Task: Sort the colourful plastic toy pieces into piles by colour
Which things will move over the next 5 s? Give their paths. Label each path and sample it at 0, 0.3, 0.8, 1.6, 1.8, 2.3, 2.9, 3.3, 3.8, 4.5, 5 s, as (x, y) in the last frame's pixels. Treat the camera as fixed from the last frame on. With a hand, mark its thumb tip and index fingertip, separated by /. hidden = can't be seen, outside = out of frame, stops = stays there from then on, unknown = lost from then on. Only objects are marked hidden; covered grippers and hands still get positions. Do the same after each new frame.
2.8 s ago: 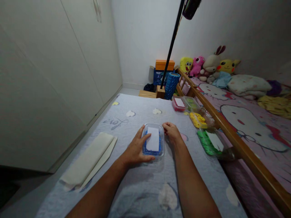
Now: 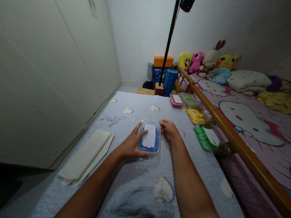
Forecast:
clear plastic lid with white label: (150, 136) (149, 136) (149, 136) (150, 136) (149, 136) (150, 136) (149, 136) (150, 135) (150, 135) (149, 134) (132, 123)
clear plastic container: (150, 139) (149, 139) (149, 139) (150, 139) (149, 139) (150, 139) (149, 139) (150, 140) (149, 141) (149, 141) (158, 132)
bunch of blue toy pieces: (149, 139) (149, 140) (148, 140) (149, 140) (149, 140) (149, 140) (148, 140) (149, 141) (147, 142) (146, 142) (156, 134)
left hand: (148, 157)/(147, 132) (148, 156)/(148, 132) (147, 157)/(147, 131) (148, 157)/(147, 130) (147, 157)/(147, 129) (148, 156)/(147, 130) (147, 156)/(146, 129) (149, 158)/(143, 124) (144, 141)/(141, 127) (140, 137)/(138, 129) (127, 127)/(121, 122)
right hand: (158, 123)/(160, 124) (159, 122)/(160, 124) (158, 123)/(160, 124) (158, 124)/(161, 124) (158, 125)/(160, 125) (161, 121)/(160, 123) (157, 121)/(159, 122) (161, 124)/(160, 124) (159, 121)/(160, 120) (157, 141)/(160, 142) (164, 135)/(167, 134)

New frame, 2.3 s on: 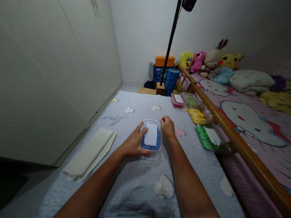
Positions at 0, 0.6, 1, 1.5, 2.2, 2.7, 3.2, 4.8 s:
clear plastic lid with white label: (151, 134) (150, 134) (151, 134) (152, 134) (151, 133) (134, 122) (131, 124) (134, 118)
clear plastic container: (151, 137) (150, 137) (151, 138) (151, 140) (151, 139) (159, 131) (167, 127) (172, 118)
bunch of blue toy pieces: (151, 138) (149, 138) (150, 139) (149, 141) (148, 140) (158, 132) (167, 126) (154, 129)
left hand: (149, 154)/(149, 129) (149, 154)/(147, 128) (151, 156)/(145, 123) (145, 139)/(143, 125) (142, 135)/(140, 127) (129, 126)/(123, 121) (128, 125)/(121, 120) (129, 127)/(127, 122)
right hand: (162, 120)/(161, 122) (159, 120)/(160, 121) (162, 123)/(161, 123) (160, 120)/(161, 120) (158, 139)/(161, 140) (165, 134)/(168, 133) (174, 129)/(175, 127) (174, 129)/(181, 122)

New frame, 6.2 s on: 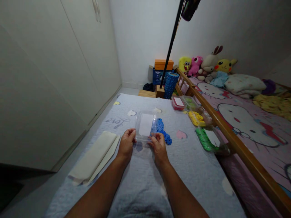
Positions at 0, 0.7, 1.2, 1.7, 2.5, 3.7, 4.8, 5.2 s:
clear plastic lid with white label: (145, 125) (146, 125) (146, 124) (136, 113) (126, 101) (125, 94) stops
clear plastic container: (146, 128) (146, 128) (146, 127) (136, 116) (127, 104) (125, 98) stops
clear plastic lid with torn white label: (212, 137) (212, 137) (212, 137) (212, 137) (212, 137) (212, 137) (211, 136) (184, 135)
right hand: (152, 136)/(154, 134) (153, 136)/(154, 140) (153, 136)/(153, 141) (149, 141)/(149, 141) (149, 143)/(148, 145) (150, 144)/(148, 147) (204, 143)/(206, 139) (180, 143)/(179, 139)

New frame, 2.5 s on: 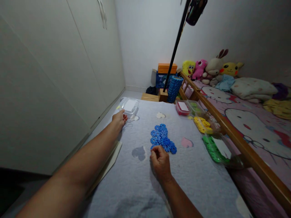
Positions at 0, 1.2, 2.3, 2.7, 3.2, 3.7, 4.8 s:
clear plastic lid with white label: (130, 105) (129, 99) stops
clear plastic container: (130, 109) (128, 102) stops
clear plastic lid with torn white label: (222, 148) (222, 148) (221, 146) (192, 145) (174, 145) (170, 143) (140, 134)
clear plastic container: (219, 151) (219, 151) (219, 151) (219, 151) (218, 150) (208, 151) (180, 144)
bunch of green toy pieces: (213, 150) (213, 150) (213, 150) (213, 150) (216, 147) (206, 150) (179, 144)
left hand: (124, 110)/(123, 113) (125, 102)/(124, 105) (167, 147)/(163, 143) (183, 154)/(178, 151) (169, 145)/(165, 144) (160, 144)/(157, 144) (133, 135)/(130, 135)
right hand: (153, 152)/(151, 154) (154, 153)/(152, 156) (213, 153)/(215, 149) (186, 153)/(185, 149) (208, 152)/(210, 149) (200, 160)/(197, 156) (183, 147)/(187, 147)

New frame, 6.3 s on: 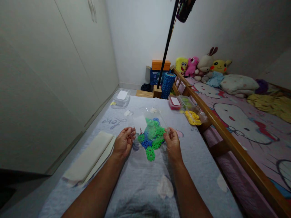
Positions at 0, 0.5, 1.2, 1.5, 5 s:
clear plastic lid with torn white label: (140, 124) (148, 130) (148, 129) (149, 121) (123, 90)
clear plastic container: (156, 124) (150, 133) (148, 132) (149, 124) (122, 94)
clear plastic lid: (195, 116) (195, 116) (195, 116) (195, 116) (178, 128)
clear plastic container: (194, 119) (194, 119) (194, 119) (194, 119) (177, 132)
bunch of yellow toy pieces: (193, 118) (193, 118) (193, 118) (193, 118) (176, 131)
left hand: (132, 129)/(130, 129) (140, 133)/(137, 134) (138, 130)/(137, 132) (141, 134)/(138, 135) (171, 143)/(169, 135)
right hand: (164, 133)/(168, 128) (162, 135)/(162, 136) (156, 137)/(158, 141) (156, 132)/(159, 136) (190, 135)/(191, 135)

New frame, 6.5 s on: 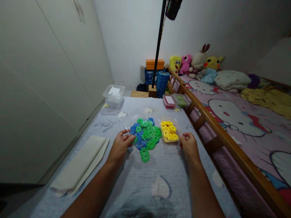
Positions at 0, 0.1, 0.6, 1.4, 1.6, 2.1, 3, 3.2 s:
clear plastic lid: (136, 126) (133, 127) (122, 128) (128, 128) (135, 127) (140, 121) (144, 125) (144, 123)
clear plastic container: (170, 130) (170, 130) (155, 124) (161, 115) (161, 111) (147, 126) (145, 128) (145, 126)
bunch of yellow toy pieces: (169, 131) (169, 132) (152, 124) (148, 133) stops
left hand: (136, 135)/(130, 131) (130, 135)/(124, 131) (125, 135)/(119, 132) (126, 135)/(122, 133) (129, 135)/(126, 133) (137, 131)/(134, 129) stops
right hand: (178, 133)/(183, 135) (178, 133)/(182, 133) (161, 131)/(161, 127) (165, 126)/(167, 130) (166, 124)/(171, 127) (156, 132)/(161, 134) (156, 132)/(158, 136) (156, 129)/(158, 133)

